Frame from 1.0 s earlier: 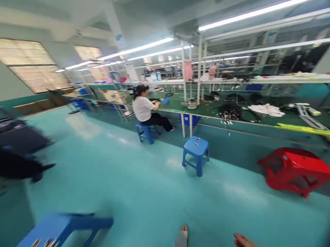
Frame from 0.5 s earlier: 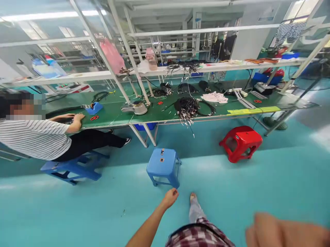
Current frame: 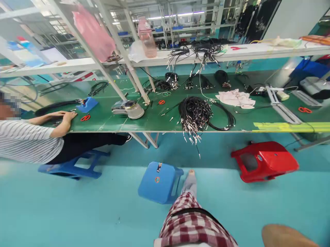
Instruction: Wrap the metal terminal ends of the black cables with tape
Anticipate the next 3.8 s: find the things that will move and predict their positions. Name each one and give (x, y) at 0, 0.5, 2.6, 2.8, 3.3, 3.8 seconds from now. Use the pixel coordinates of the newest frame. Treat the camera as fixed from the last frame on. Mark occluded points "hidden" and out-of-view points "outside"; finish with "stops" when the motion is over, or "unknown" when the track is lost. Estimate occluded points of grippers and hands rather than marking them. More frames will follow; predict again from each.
bundle of black cables with metal terminals: (194, 115) (194, 115) (183, 106) (174, 104) (172, 110) (182, 113)

